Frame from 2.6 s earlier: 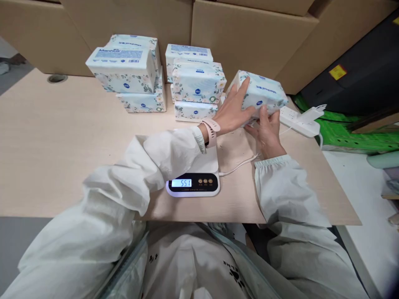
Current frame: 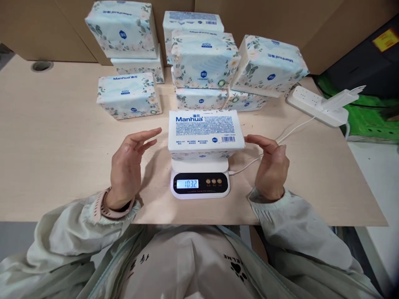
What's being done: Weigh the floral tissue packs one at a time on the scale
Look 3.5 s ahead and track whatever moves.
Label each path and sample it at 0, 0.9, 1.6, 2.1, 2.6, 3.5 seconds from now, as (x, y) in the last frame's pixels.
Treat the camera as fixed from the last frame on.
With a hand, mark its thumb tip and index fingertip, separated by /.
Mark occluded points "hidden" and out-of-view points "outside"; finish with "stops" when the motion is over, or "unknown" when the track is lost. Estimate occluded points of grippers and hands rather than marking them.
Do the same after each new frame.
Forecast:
floral tissue pack: (205, 134) (213, 134) (256, 118) stops
floral tissue pack: (129, 96) (129, 96) (129, 96) (126, 96) (201, 125) (290, 93)
left hand: (130, 138)/(154, 137) (166, 135)/(189, 130) (166, 74)/(176, 76) (57, 76)/(106, 103) unknown
right hand: (283, 145)/(249, 138) (250, 149)/(236, 137) (320, 116)/(312, 106) unknown

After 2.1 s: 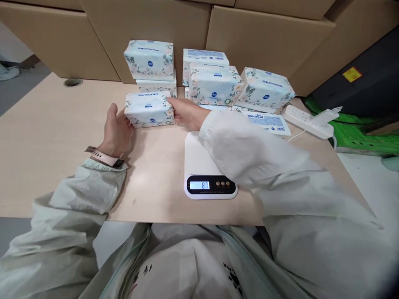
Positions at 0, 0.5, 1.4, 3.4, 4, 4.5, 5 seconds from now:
floral tissue pack: (150, 109) (212, 134) (284, 111) stops
floral tissue pack: (150, 60) (150, 60) (150, 60) (150, 60) (111, 90) (200, 107) (216, 140)
floral tissue pack: (156, 86) (156, 86) (156, 86) (156, 86) (123, 120) (130, 131) (130, 131)

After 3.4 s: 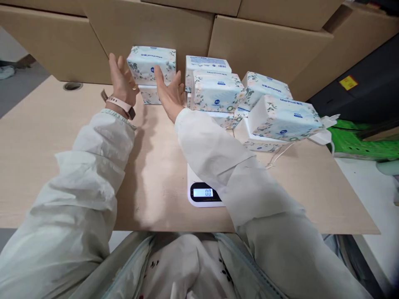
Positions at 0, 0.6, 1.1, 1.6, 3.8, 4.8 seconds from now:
floral tissue pack: (152, 65) (114, 97) (210, 121) (220, 147) hidden (159, 105)
floral tissue pack: (153, 94) (126, 127) (134, 140) (134, 140) (134, 140) (219, 151)
left hand: (108, 55)/(123, 57) (82, 95)/(102, 92) (165, 161)/(181, 119) (184, 165)/(180, 136) unknown
right hand: (153, 51)/(181, 73) (109, 110)/(147, 95) (238, 176)/(236, 125) (253, 178)/(255, 150) unknown

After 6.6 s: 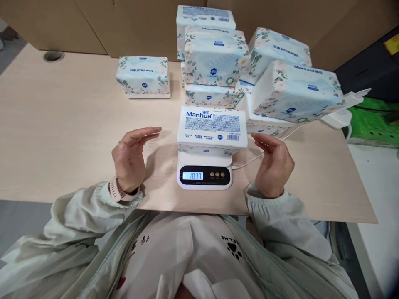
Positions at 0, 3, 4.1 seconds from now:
floral tissue pack: (297, 91) (211, 129) (211, 129)
left hand: (115, 136)/(151, 134) (160, 152)/(173, 126) (146, 136)/(160, 125)
right hand: (280, 144)/(257, 136) (250, 158)/(252, 127) (283, 141)/(261, 140)

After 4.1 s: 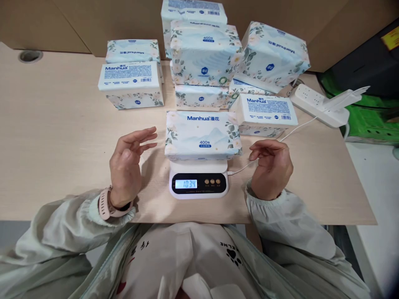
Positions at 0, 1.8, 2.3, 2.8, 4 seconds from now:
floral tissue pack: (264, 115) (264, 115) (264, 115) (265, 101) (203, 135)
floral tissue pack: (203, 135) (108, 23) (99, 4) stops
left hand: (129, 146)/(146, 133) (103, 14)/(85, 30) (217, 96)/(225, 103) (198, 129)/(219, 112) (133, 135)/(150, 138)
right hand: (280, 147)/(257, 145) (125, 20)/(140, 26) (350, 100)/(320, 104) (322, 128)/(304, 101) (273, 139)/(251, 140)

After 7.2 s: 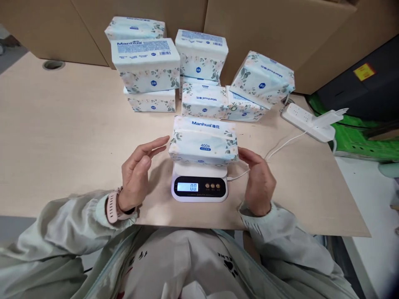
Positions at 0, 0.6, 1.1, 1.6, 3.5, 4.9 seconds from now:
floral tissue pack: (204, 98) (204, 98) (204, 98) (204, 98) (210, 97) (204, 136)
left hand: (151, 153)/(164, 142) (150, 149)/(162, 142) (150, 150)/(161, 142) (149, 148)/(160, 139) (180, 108)/(194, 104) (152, 150)/(165, 133)
right hand: (254, 165)/(244, 149) (262, 163)/(244, 153) (263, 163)/(244, 154) (261, 163)/(242, 153) (238, 139)/(236, 111) (257, 154)/(241, 151)

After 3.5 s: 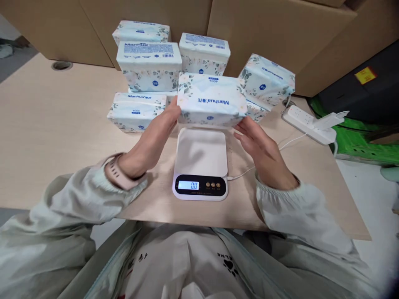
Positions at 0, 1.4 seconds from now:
floral tissue pack: (211, 100) (205, 137)
left hand: (183, 109)/(196, 106) (155, 148)/(167, 133)
right hand: (237, 139)/(236, 113) (256, 155)/(240, 152)

